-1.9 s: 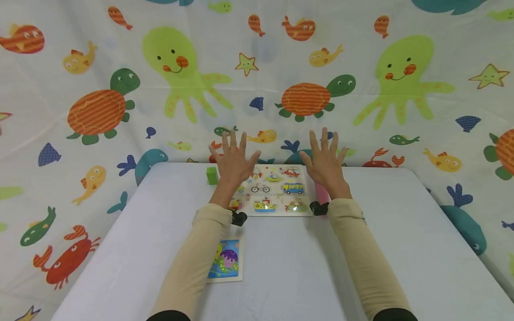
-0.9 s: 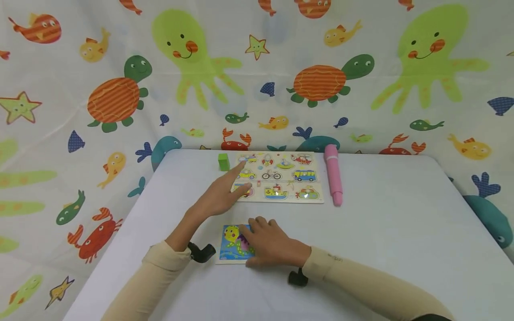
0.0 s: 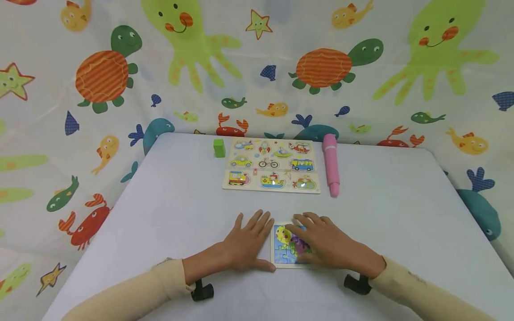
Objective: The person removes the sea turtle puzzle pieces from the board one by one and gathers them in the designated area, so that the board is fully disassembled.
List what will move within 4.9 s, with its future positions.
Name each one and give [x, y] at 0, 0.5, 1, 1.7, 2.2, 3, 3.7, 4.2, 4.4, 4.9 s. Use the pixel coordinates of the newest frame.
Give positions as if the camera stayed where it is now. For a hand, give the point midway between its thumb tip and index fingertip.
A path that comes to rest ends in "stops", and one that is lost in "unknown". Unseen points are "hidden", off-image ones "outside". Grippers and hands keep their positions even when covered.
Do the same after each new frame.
corner jigsaw piece with yellow turtle face: [281, 233] [280, 234] [280, 234] [280, 234] [282, 227] [323, 214] [325, 219] hidden hidden hidden
right hand: [287, 246] [273, 234] [271, 235] [270, 233] [272, 230] [315, 212] [319, 215] [285, 232] [284, 232] [280, 230]

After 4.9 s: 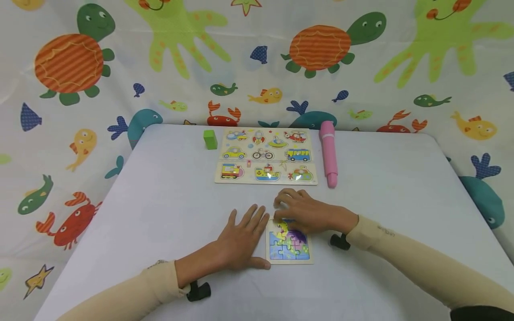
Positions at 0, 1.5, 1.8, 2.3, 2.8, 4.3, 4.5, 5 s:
blue and yellow jigsaw edge piece: [288, 226] [343, 213] [344, 214] hidden hidden [345, 212] stops
blue jigsaw corner piece: [300, 226] [300, 226] [300, 226] [300, 226] [300, 225] [365, 213] stops
right hand: [276, 227] [335, 213] [334, 212] [291, 227] [292, 229] [357, 212] [356, 210] [308, 218]

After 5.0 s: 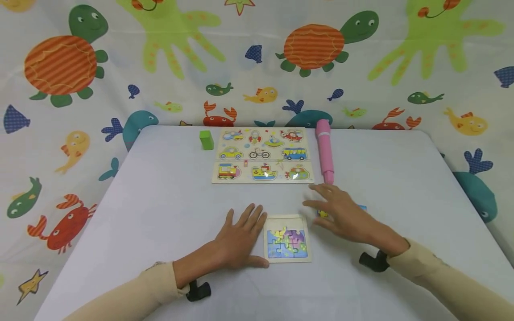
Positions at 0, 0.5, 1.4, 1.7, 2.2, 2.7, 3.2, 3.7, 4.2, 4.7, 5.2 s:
blue jigsaw piece with turtle flipper: [274, 237] [272, 237] [286, 231] [321, 229] [323, 230] hidden hidden hidden hidden [325, 229] [325, 229]
yellow, green and purple jigsaw piece: [287, 237] [287, 237] [287, 237] [287, 237] [287, 237] [287, 237] [287, 237] [287, 236] [287, 235] [341, 226] [342, 229]
right hand: [305, 216] [265, 240] [286, 230] [320, 230] [318, 228] [291, 230] [278, 238] [279, 236] [284, 235] [342, 224] [340, 227]

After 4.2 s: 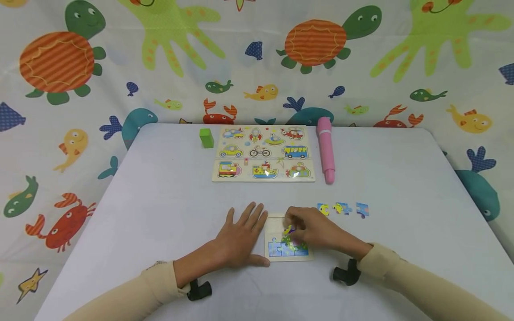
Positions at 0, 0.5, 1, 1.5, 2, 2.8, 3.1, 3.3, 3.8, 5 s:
yellow, green and purple jigsaw piece: [288, 235] [343, 225] [344, 228] hidden hidden hidden hidden [344, 229] stops
purple turtle shell jigsaw piece: [299, 235] [299, 235] [299, 235] [299, 235] [298, 234] [300, 236] [317, 226] [347, 222] [363, 231] [363, 231]
right hand: [285, 234] [343, 223] [342, 226] [320, 223] [291, 237] [295, 238] [316, 228] [344, 224] [358, 233] [270, 247]

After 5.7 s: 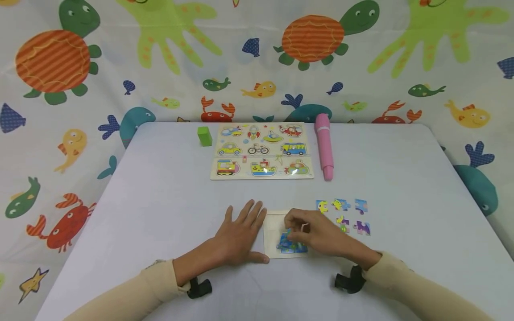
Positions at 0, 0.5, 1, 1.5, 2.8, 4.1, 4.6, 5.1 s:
light blue jigsaw corner piece: [285, 243] [327, 251] [326, 250] hidden [326, 250] stops
blue and green jigsaw edge piece: [287, 247] [287, 247] [287, 247] [285, 246] [348, 255] hidden hidden [349, 254]
blue and pink jigsaw corner piece: [301, 248] [301, 248] [301, 248] [301, 248] [301, 248] [300, 246] [311, 245] [376, 256]
right hand: [285, 237] [325, 249] [316, 247] [280, 248] [345, 256] [294, 247] [308, 246] [366, 256]

